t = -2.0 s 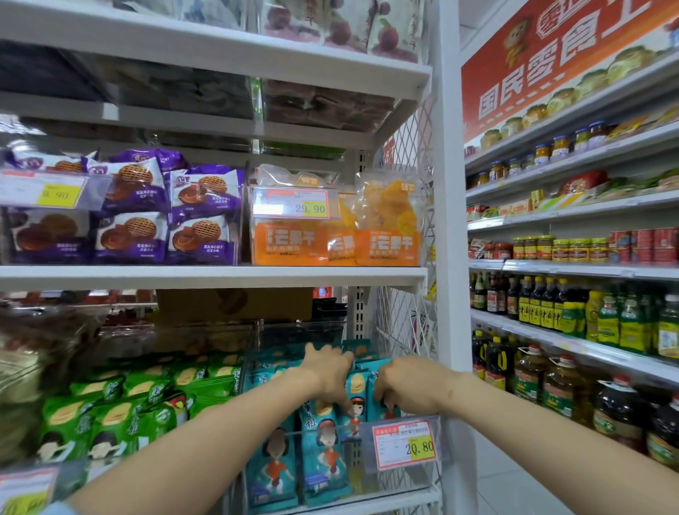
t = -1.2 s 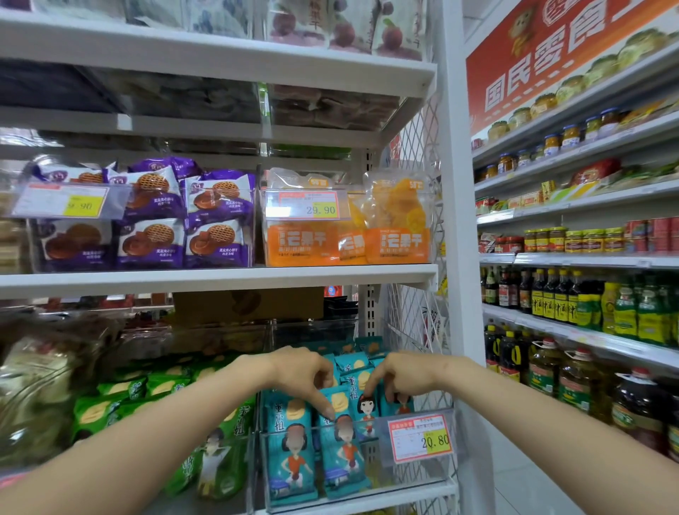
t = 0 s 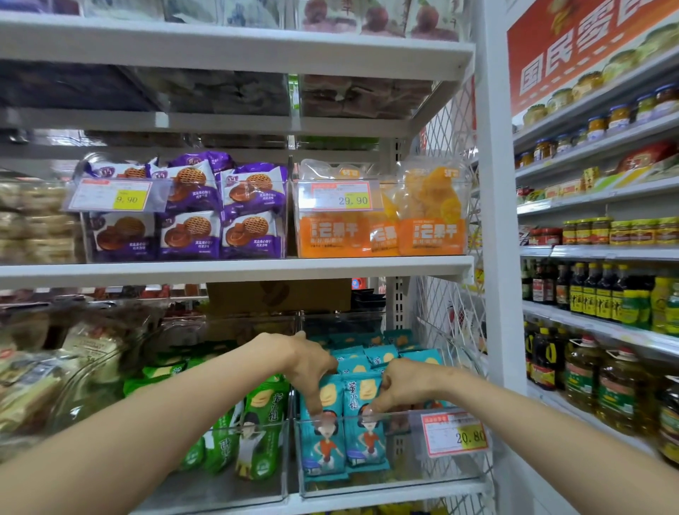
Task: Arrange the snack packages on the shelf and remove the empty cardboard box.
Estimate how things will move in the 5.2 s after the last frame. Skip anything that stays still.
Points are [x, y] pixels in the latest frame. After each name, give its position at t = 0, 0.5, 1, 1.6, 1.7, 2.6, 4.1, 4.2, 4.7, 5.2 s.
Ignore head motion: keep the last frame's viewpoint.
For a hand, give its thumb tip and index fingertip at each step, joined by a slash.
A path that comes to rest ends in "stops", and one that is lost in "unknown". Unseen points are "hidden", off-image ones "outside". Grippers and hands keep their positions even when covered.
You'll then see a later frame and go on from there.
left hand: [328, 414]/[332, 370] [325, 353]/[318, 341] [318, 373]/[319, 365] [302, 312]/[305, 309] [288, 316]/[289, 310] [274, 339]/[273, 330] [350, 347]/[351, 343] [351, 348]/[350, 344] [345, 340]/[351, 334] [250, 371]/[254, 359]
right hand: [363, 410]/[386, 409] [374, 348]/[381, 355] [354, 366]/[352, 359] [346, 338]/[347, 340] [331, 340]/[332, 338] [348, 321]/[343, 321] [381, 341]/[373, 342] [382, 338]/[373, 340] [382, 333]/[373, 329] [331, 354]/[324, 347]

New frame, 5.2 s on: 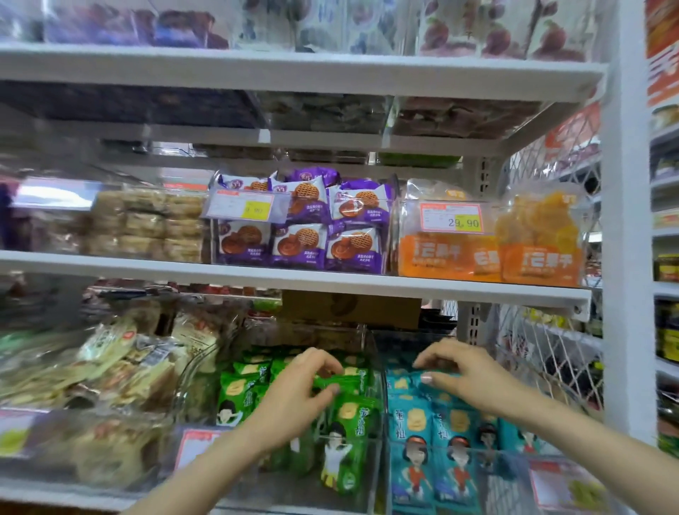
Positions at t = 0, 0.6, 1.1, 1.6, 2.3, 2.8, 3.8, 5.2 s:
green snack packet with cartoon figure: [342, 441] [345, 435] [333, 424] [228, 413] hidden hidden hidden hidden
green snack packet with cartoon figure: [302, 448] [303, 431] [296, 434] [296, 434] [303, 429] [312, 402] stops
green snack packet with cartoon figure: hidden hidden hidden hidden [337, 426] [337, 426] [337, 426] [341, 386]
green snack packet with cartoon figure: hidden [265, 428] [265, 428] [265, 428] [271, 422] [271, 416] [262, 419] [268, 434]
left hand: [343, 382]/[347, 371] [319, 399]/[315, 373] [265, 351]/[270, 342] [225, 354]/[234, 348] [286, 367]/[292, 358] [286, 356]/[286, 354] [284, 407]/[290, 369] [352, 360]/[342, 340]
right hand: [420, 376]/[415, 367] [335, 403]/[354, 396] [341, 377]/[347, 380] [228, 391]/[231, 394] [305, 408]/[306, 380] [316, 398]/[310, 370] [326, 339]/[321, 353] [382, 358]/[377, 354]

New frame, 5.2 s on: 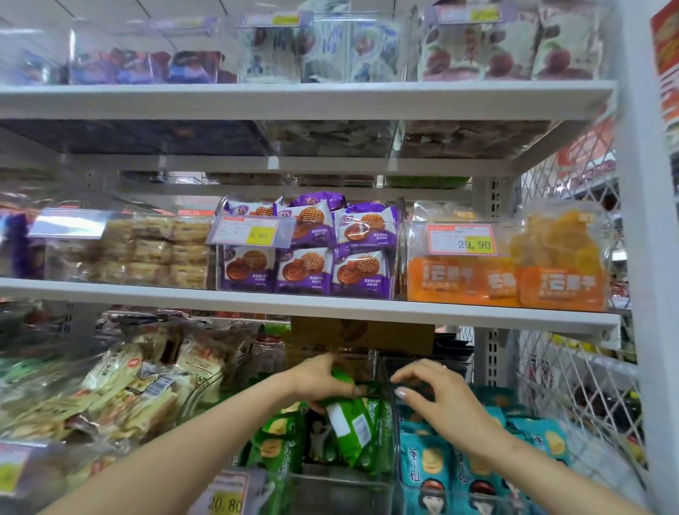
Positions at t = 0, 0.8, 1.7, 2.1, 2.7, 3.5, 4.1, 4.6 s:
green snack packet with cartoon figure: [321, 435] [321, 435] [321, 435] [321, 435] [321, 435] [320, 446] stops
green snack packet with cartoon figure: [350, 419] [331, 377] [357, 449] [358, 452] [358, 452] [358, 452] [361, 456] [362, 445]
green snack packet with cartoon figure: [274, 451] [274, 451] [274, 451] [274, 451] [289, 472] [277, 467] stops
left hand: [361, 391]/[352, 368] [324, 373]/[329, 356] [369, 428]/[366, 394] [311, 417]/[309, 401] [301, 453]/[301, 420] [330, 436]/[333, 399] [361, 461]/[359, 403] [358, 446]/[357, 391]
right hand: [393, 389]/[388, 385] [336, 379]/[335, 380] [394, 393]/[382, 392] [394, 395]/[383, 393] [394, 396]/[384, 393] [392, 395]/[382, 393] stops

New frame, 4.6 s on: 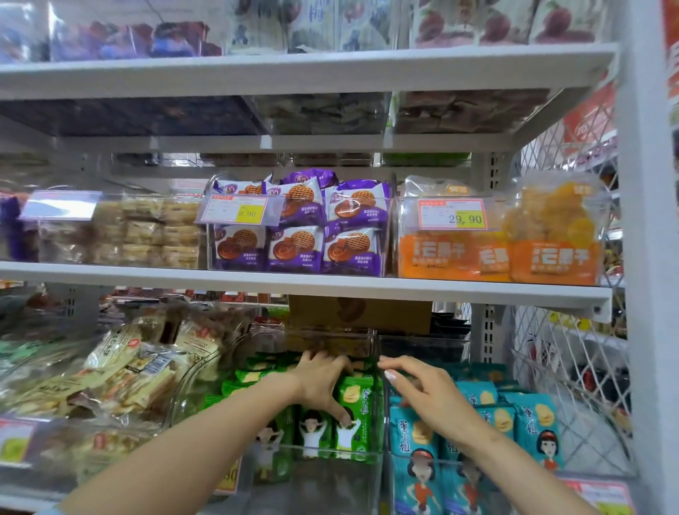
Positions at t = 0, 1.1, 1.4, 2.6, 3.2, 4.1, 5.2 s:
green snack packet with cartoon figure: [353, 417] [331, 430] [331, 430] [331, 430] [315, 439] [301, 432] [315, 434]
green snack packet with cartoon figure: [273, 444] [273, 444] [273, 444] [273, 444] [271, 436] stops
left hand: [352, 420]/[352, 368] [239, 406]/[247, 376] [224, 428]/[234, 399] [294, 393]/[298, 371] [282, 433]/[285, 385] [273, 433]/[287, 380] [238, 416]/[269, 370]
right hand: [384, 372]/[373, 364] [385, 373]/[373, 364] [387, 374]/[374, 365] [382, 369]/[372, 364] [326, 433]/[326, 379] [307, 442]/[308, 378] [321, 419]/[314, 408]

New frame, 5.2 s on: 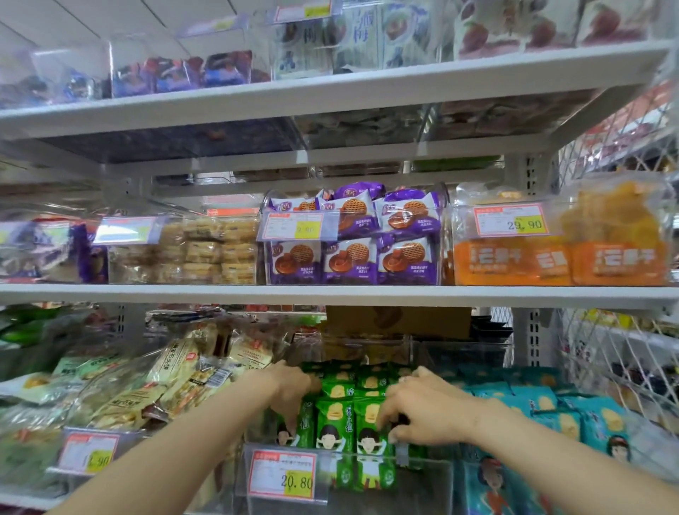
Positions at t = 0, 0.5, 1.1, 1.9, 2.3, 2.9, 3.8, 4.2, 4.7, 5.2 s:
left hand: [297, 426]/[320, 380] [311, 429]/[325, 374] [341, 445]/[340, 380] [298, 419]/[315, 372] [346, 443]/[351, 376] [307, 411]/[308, 404] [385, 433]/[388, 434] [341, 442]/[355, 430] outside outside
right hand: [383, 427]/[373, 417] [392, 400]/[375, 382] [424, 396]/[414, 407] [423, 392]/[413, 407] [422, 393]/[414, 405] [423, 391]/[410, 385] [404, 418]/[392, 420] [492, 431]/[463, 415] outside outside

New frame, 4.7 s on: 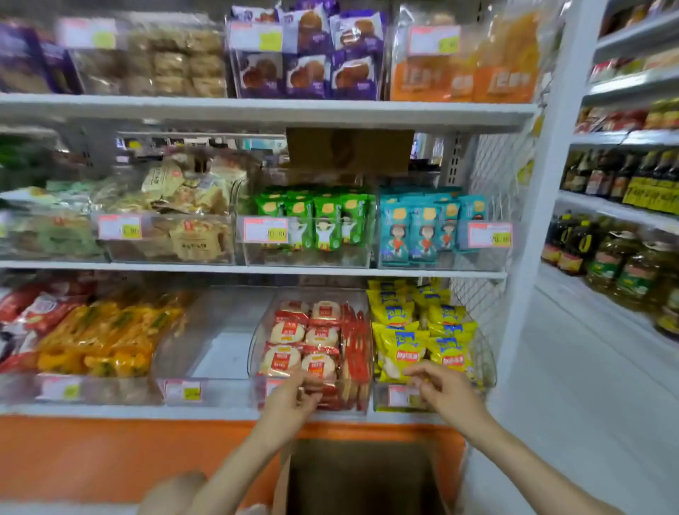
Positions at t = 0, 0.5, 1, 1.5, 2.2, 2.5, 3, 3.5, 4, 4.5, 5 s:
empty open cardboard box: [361, 483] [361, 483] outside outside outside outside outside outside outside outside [568, 451]
left hand: [318, 395]/[323, 386] [321, 496]/[328, 490] outside outside outside outside outside outside/[453, 506] outside/[476, 508] outside/[500, 470] [500, 470]/[497, 441]
right hand: [415, 382]/[402, 377] [417, 494]/[406, 498] outside/[418, 500] outside outside outside outside outside outside outside [668, 490]/[643, 452]

